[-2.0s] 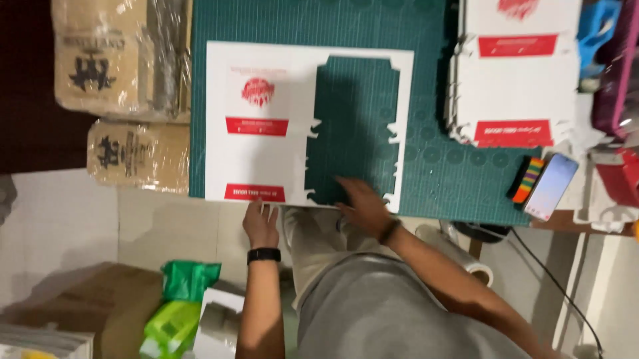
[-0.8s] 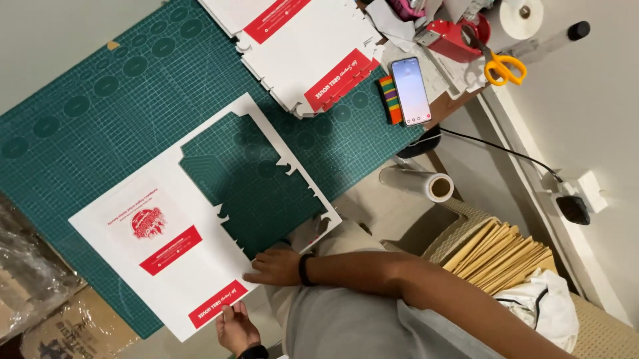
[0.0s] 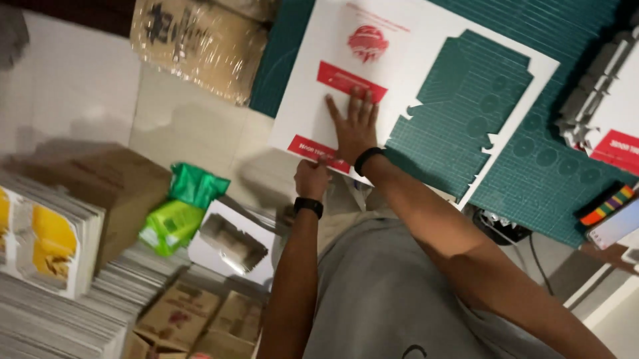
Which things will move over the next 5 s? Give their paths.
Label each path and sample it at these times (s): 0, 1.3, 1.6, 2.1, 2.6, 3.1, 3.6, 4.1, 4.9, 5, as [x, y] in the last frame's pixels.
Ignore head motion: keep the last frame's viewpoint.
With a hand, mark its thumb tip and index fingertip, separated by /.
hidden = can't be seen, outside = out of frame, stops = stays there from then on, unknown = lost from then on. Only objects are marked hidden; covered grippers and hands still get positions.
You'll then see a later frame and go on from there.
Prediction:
white die-cut cardboard sheet frames: [404, 95] [403, 93] [402, 90] [401, 91] [405, 91] [405, 97] [392, 108] [405, 102] [401, 112] [403, 111]
white box blanks with red print: [351, 82] [352, 81] [353, 77] [350, 79] [350, 79] [353, 85] [350, 96] [359, 93] [356, 95] [355, 95]
left hand: [323, 160]/[321, 164] [331, 160]/[327, 165] [342, 159]/[349, 171] [339, 162]/[342, 177] [307, 70]/[299, 43] [326, 34]/[316, 32] [328, 31]/[309, 31] outside/[317, 20] [337, 29]/[319, 25] [333, 13]/[332, 17]
right hand: [336, 162]/[325, 97] [341, 162]/[328, 95] [347, 161]/[329, 97] [348, 163]/[329, 99] [384, 111]/[405, 89] [389, 108]/[409, 94] [332, 45]/[328, 72] [368, 19]/[352, 62] [347, 44]/[341, 58] [349, 55]/[339, 69]

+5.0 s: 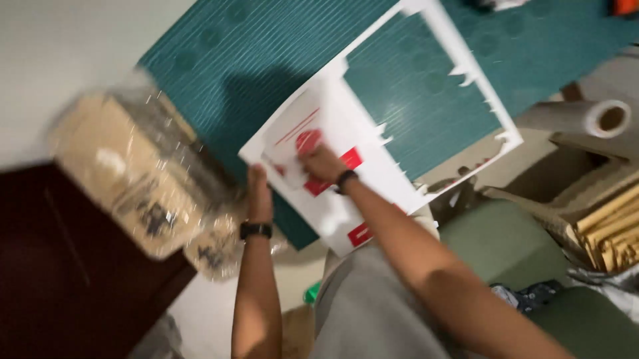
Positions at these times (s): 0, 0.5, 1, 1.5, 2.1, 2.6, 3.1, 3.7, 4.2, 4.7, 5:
white die-cut cardboard sheet frames: [371, 138] [368, 130] [361, 117] [364, 137] [368, 132] [370, 134] [368, 133] [368, 134] [377, 132] stops
left hand: [264, 161]/[266, 157] [260, 165]/[281, 176] [266, 197]/[284, 212] [285, 201]/[287, 202] [330, 219]/[328, 231] [334, 223]/[334, 227] [330, 225]/[326, 231] [336, 236]/[329, 238] [365, 234]/[369, 237] [358, 243]/[357, 248] [352, 238]/[356, 251]
right hand: [301, 158]/[306, 170] [303, 191]/[315, 197] [306, 188]/[318, 195] [305, 195]/[318, 204] [332, 233]/[348, 235] [335, 230]/[341, 231] [330, 233]/[338, 234] [330, 233]/[340, 231] [347, 246]/[367, 229] [348, 242]/[362, 232] [352, 247]/[362, 231]

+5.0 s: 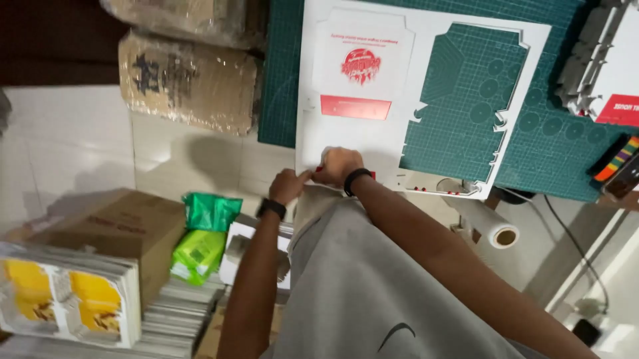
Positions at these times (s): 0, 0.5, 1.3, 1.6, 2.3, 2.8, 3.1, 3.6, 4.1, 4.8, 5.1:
white die-cut cardboard sheet frames: [407, 110] [403, 109] [402, 106] [407, 105] [427, 71] [426, 86] [443, 112] [428, 123] [390, 101] [389, 100] [392, 105]
white box blanks with red print: [355, 108] [348, 110] [346, 108] [346, 109] [353, 107] [346, 112] [342, 112] [345, 104] [340, 101] [337, 102] [330, 107]
left hand: [313, 170]/[302, 184] [320, 180]/[314, 189] [380, 101]/[351, 65] [401, 69]/[348, 48] [399, 78]/[351, 43] [385, 94]/[355, 56] [382, 102]/[355, 74] [379, 101]/[357, 64] [370, 182]/[381, 120] [369, 179]/[380, 119] [362, 172]/[374, 123]
right hand: [309, 176]/[325, 172] [321, 165]/[328, 162] [405, 72]/[421, 79] [405, 66]/[416, 68] [407, 76]/[409, 70] [436, 50]/[411, 85] [461, 111]/[428, 145] [444, 128]/[422, 136] [392, 179]/[369, 185] [384, 174]/[366, 187] [379, 181]/[368, 200]

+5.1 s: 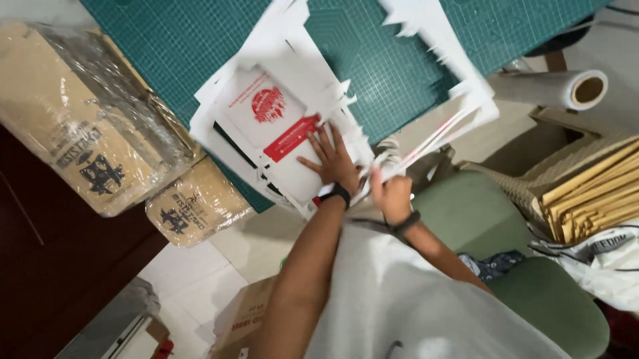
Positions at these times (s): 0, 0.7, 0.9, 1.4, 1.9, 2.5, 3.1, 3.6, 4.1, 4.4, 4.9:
white die-cut cardboard sheet frames: [329, 98] [327, 102] [325, 101] [320, 109] [297, 124] [319, 115] [297, 172] outside outside outside outside
left hand: [359, 167]/[329, 125] [280, 180]/[253, 161] [274, 179]/[253, 165] [269, 198]/[257, 180] [251, 205]/[236, 176] [282, 250]/[275, 194] [275, 339]/[244, 312] outside outside outside outside
right hand: [374, 166]/[381, 188] [394, 153]/[388, 178] [396, 152]/[390, 175] [394, 152]/[389, 177] [389, 172]/[397, 199] [399, 49]/[370, 31] [442, 27]/[390, 15] [161, 289]/[139, 312] outside outside outside

